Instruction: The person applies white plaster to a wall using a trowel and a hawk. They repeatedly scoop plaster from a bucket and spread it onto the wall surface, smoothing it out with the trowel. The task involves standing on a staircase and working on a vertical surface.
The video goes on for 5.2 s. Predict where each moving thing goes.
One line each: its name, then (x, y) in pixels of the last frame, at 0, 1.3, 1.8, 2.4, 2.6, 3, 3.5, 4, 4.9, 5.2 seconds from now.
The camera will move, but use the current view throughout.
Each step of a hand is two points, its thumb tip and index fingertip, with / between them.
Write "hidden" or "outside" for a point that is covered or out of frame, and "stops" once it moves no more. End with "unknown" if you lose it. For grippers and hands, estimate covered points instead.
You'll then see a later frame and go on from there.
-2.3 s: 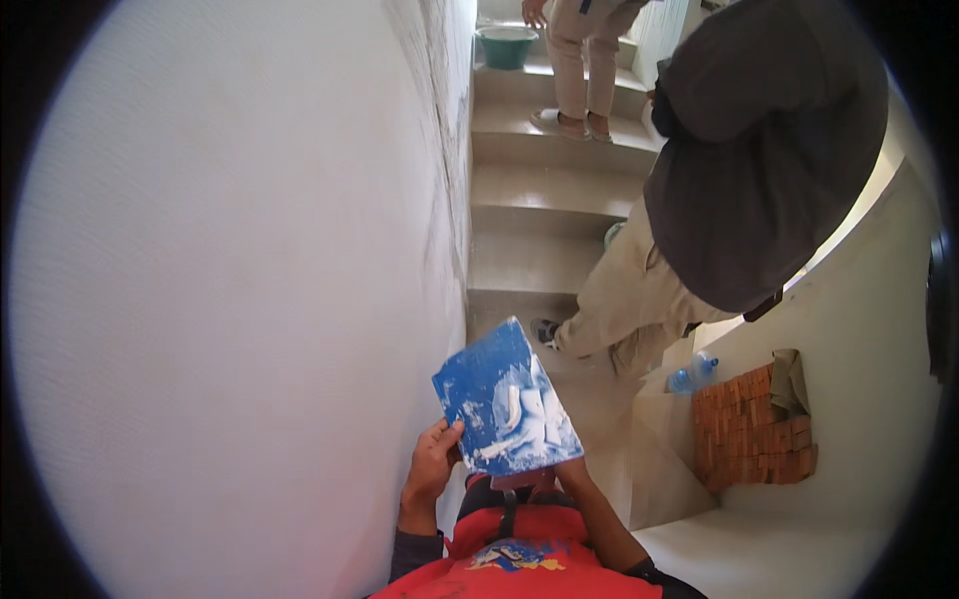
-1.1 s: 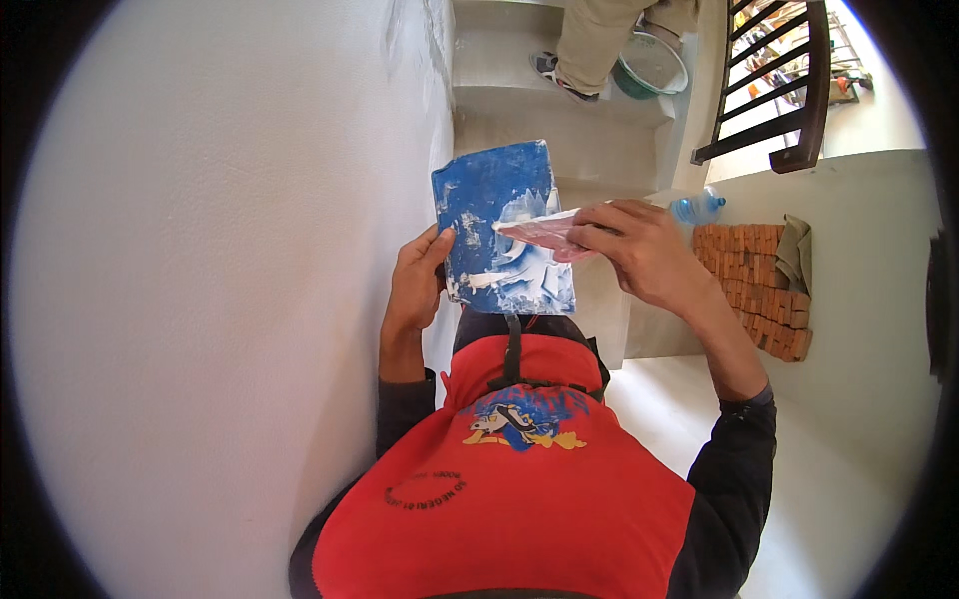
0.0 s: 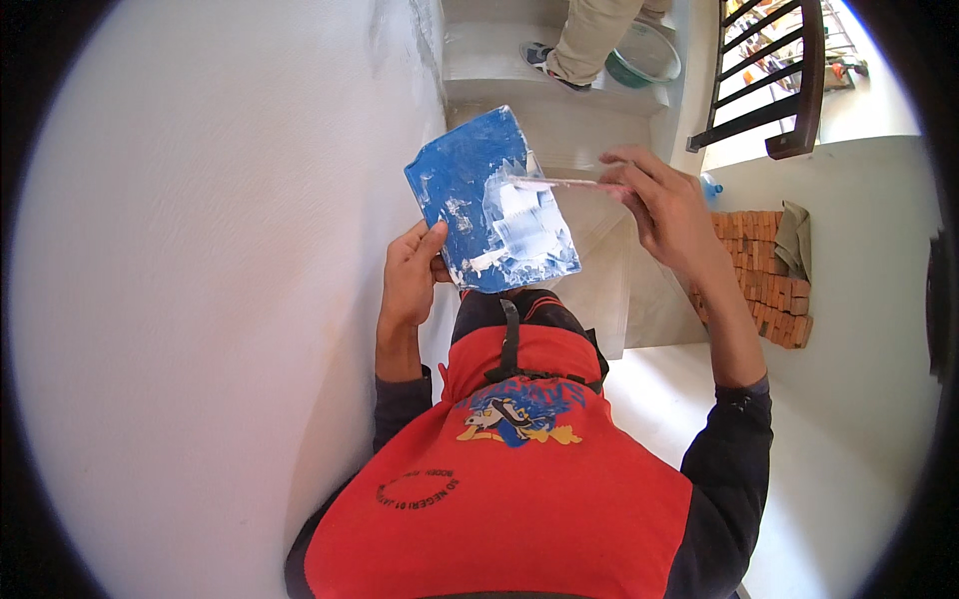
blue plaster hawk: (491, 204) (465, 205) (486, 194) (490, 204) (495, 210) (492, 212) (490, 215) (488, 220) stops
red plastic scraper: (569, 184) (558, 265) (642, 244) (654, 244) (666, 237) (659, 226) (670, 221) (666, 216) (662, 202) (664, 173)
left hand: (439, 221)/(461, 220) (467, 244)/(459, 226) (458, 238)/(456, 222) (454, 244)/(455, 226) (457, 242)/(458, 227) (453, 242)/(457, 232) (454, 244)/(462, 235) stops
right hand: (626, 199)/(613, 181) (576, 272)/(573, 249) (672, 242)/(665, 227) (688, 258)/(674, 242) (702, 252)/(687, 236) (697, 241)/(680, 222) (702, 239)/(690, 219) (700, 232)/(688, 213) (697, 219)/(686, 202) (702, 186)/(690, 171)

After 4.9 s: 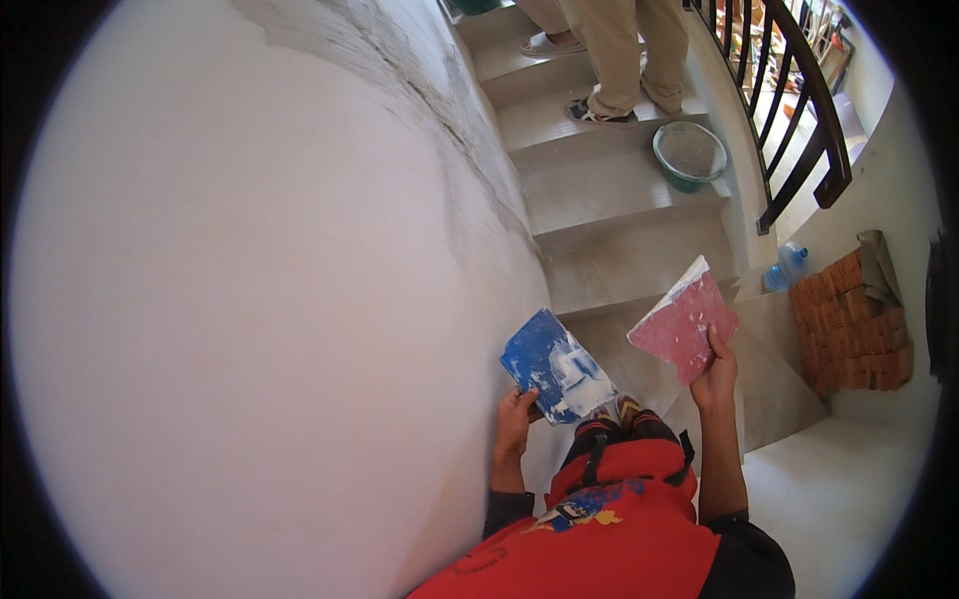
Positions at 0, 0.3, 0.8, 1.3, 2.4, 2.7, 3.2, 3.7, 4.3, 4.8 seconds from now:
blue plaster hawk: (554, 368) (555, 369) (547, 366) (566, 363) (582, 351) (586, 353) (588, 352) (592, 349) stops
red plastic scraper: (685, 322) (678, 299) (551, 168) (367, 106) (362, 117) (376, 169) (391, 155) (414, 159) (410, 138) (362, 100)
left hand: (534, 389)/(539, 384) (535, 390)/(541, 383) (525, 399)/(531, 389) (551, 401)/(554, 393) (564, 385)/(570, 376) (569, 386)/(573, 378) (573, 388)/(577, 381) (575, 384)/(580, 377) stops
right hand: (715, 327)/(707, 313) (710, 299)/(701, 287) (570, 164)/(560, 151) (405, 136)/(391, 115) (395, 133)/(377, 120) (425, 171)/(404, 164) (443, 162)/(426, 151) (458, 173)/(440, 160) (439, 153)/(425, 140) (388, 123)/(369, 104)

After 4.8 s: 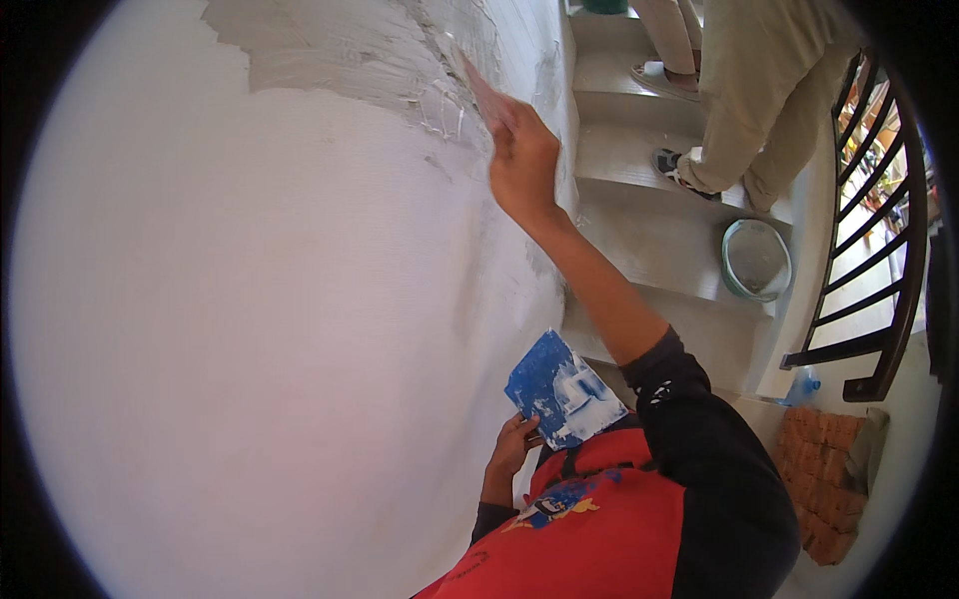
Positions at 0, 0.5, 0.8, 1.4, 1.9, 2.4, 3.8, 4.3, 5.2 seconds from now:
red plastic scraper: (489, 99) (499, 151) (483, 109) (501, 103) (496, 122) (502, 124) (487, 78) (475, 130) (466, 64)
right hand: (499, 131)/(492, 107) (510, 164)/(509, 142) (489, 125)/(493, 118) (532, 122)/(526, 107) (518, 135)/(515, 116) (527, 126)/(524, 107) (514, 102)/(507, 87) (504, 163)/(495, 145) outside

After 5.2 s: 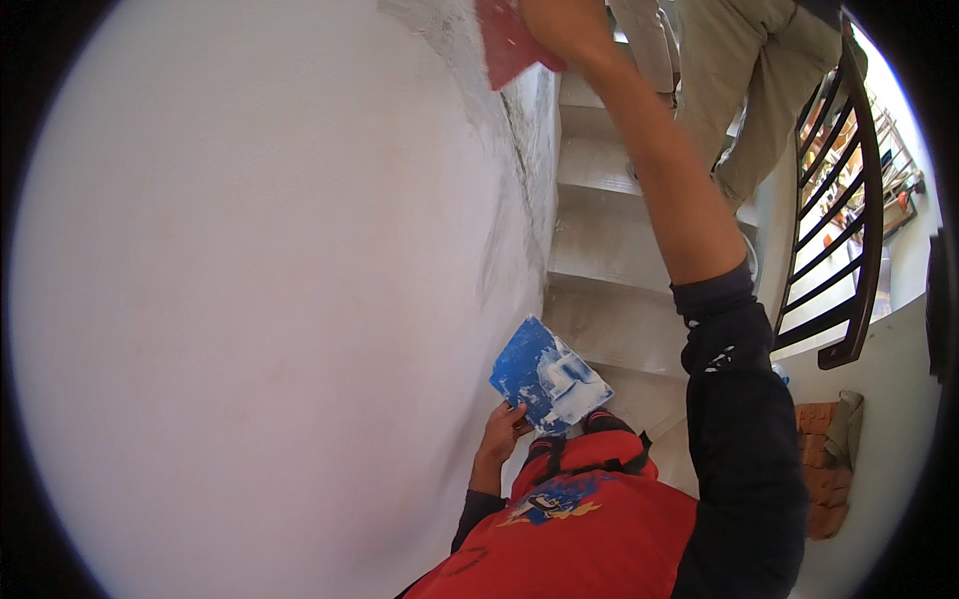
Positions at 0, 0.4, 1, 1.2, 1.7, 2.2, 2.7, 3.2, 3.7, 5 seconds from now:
red plastic scraper: (509, 42) (513, 36) (444, 54) (534, 18) (543, 56) (544, 203) (610, 347) (622, 302) (634, 371) (621, 365)
right hand: outside (538, 34)/(541, 16) (496, 82)/(496, 55) (550, 18)/(556, 2) (559, 36)/(561, 33) (581, 104)/(568, 78) (635, 343)/(630, 320) (644, 308)/(640, 295) (665, 375)/(660, 363) (639, 397)/(636, 382)

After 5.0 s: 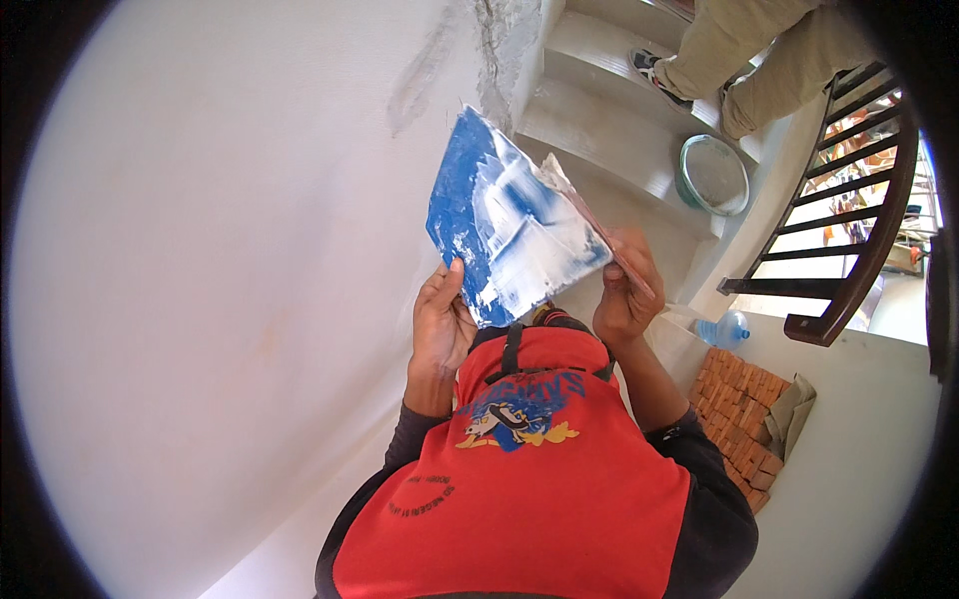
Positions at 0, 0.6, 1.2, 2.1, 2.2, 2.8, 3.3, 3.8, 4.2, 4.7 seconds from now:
blue plaster hawk: (509, 222) (515, 222) (507, 231) (493, 230) (488, 226) (470, 288) (461, 291) (467, 282) (476, 278) (479, 281)
red plastic scraper: (587, 219) (616, 112) (610, 220) (607, 258) (613, 272) (594, 73) outside outside outside outside
left hand: (451, 261)/(474, 252) (447, 250)/(467, 237) (444, 253)/(459, 241) (446, 253)/(457, 243) (448, 254)/(455, 246) (444, 323)/(448, 315) (438, 330)/(440, 324) (441, 320)/(443, 312) (444, 309)/(451, 302) (445, 307)/(452, 299)
right hand: (608, 265)/(605, 243) (683, 139)/(667, 115) (686, 227)/(672, 216) (643, 263)/(640, 246) (656, 270)/(649, 252) (632, 78)/(632, 62) outside outside outside outside

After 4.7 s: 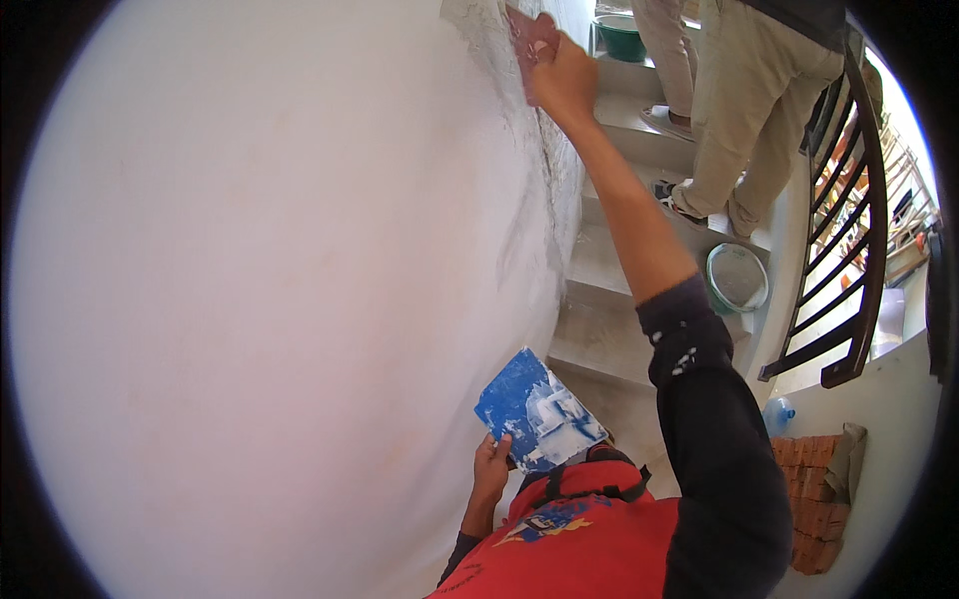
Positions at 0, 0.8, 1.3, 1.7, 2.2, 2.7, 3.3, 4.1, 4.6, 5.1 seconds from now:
blue plaster hawk: (536, 413) (540, 416) (528, 421) (513, 462) (599, 514) (612, 527) (619, 497) outside hidden hidden
red plastic scraper: (529, 48) (493, 90) (572, 282) (527, 300) (535, 309) (559, 338) (660, 258) (733, 195) (644, 285) (76, 292)
putty knife with gray and red handle: hidden hidden hidden (86, 433) (86, 433) (86, 433) (86, 433) (206, 43) outside (284, 41)
left hand: (508, 437)/(513, 430) (515, 439)/(521, 434) (521, 445)/(522, 436) (548, 464)/(541, 465) (648, 435)/(619, 452) (651, 380)/(628, 411) (742, 343)/(693, 408) (902, 320)/(808, 521) (853, 401)/(736, 552) outside
right hand: (535, 47)/(535, 46) (504, 103)/(509, 86) (583, 257)/(576, 248) (512, 262)/(500, 273) (529, 228)/(494, 246) (556, 254)/(515, 284) (193, 107)/(141, 107) outside outside outside

